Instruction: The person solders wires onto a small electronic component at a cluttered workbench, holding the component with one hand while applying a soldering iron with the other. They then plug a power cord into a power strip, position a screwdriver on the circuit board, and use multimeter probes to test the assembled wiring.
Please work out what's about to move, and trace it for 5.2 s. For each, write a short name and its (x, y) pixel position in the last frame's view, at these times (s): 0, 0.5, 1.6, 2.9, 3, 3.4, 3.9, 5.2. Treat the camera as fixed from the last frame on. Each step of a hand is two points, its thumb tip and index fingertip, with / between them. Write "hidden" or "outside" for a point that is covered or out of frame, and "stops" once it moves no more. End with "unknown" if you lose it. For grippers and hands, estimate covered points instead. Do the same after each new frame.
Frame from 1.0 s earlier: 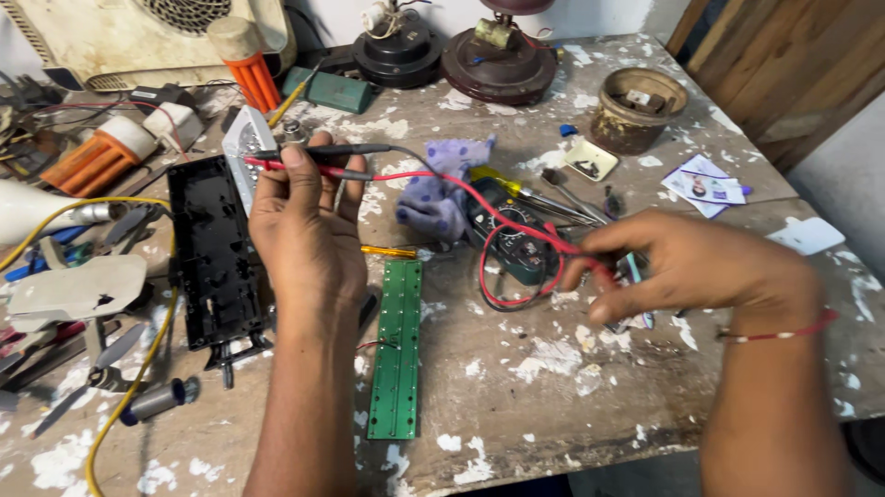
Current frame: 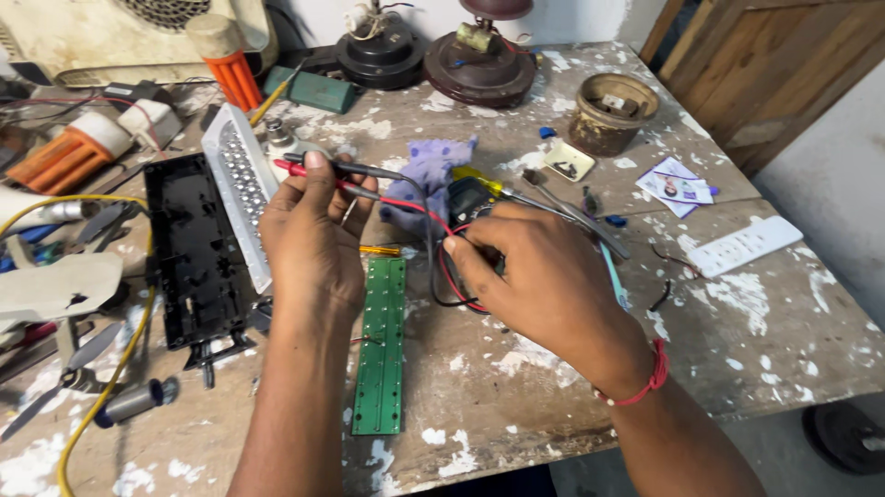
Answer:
red multimeter probe with lead: (326, 179) (346, 175) (429, 243) (422, 270) (426, 275) (453, 263) (512, 211) (411, 263)
black multimeter probe with lead: (346, 167) (367, 161) (447, 223) (309, 302) (306, 309) (313, 275) (314, 176) (334, 215)
left hand: (309, 154)/(324, 174) (330, 157)/(348, 162) (436, 192)/(423, 228) (321, 315)/(307, 301) (320, 321)/(305, 309) (334, 286)/(319, 251) (332, 155)/(315, 166) (349, 213)/(326, 223)
right hand: (453, 239)/(472, 247) (405, 271)/(400, 246) (463, 175)/(461, 208) (435, 214)/(431, 229) (435, 214)/(427, 226) (446, 201)/(438, 213) (545, 142)/(530, 153) (405, 262)/(409, 224)

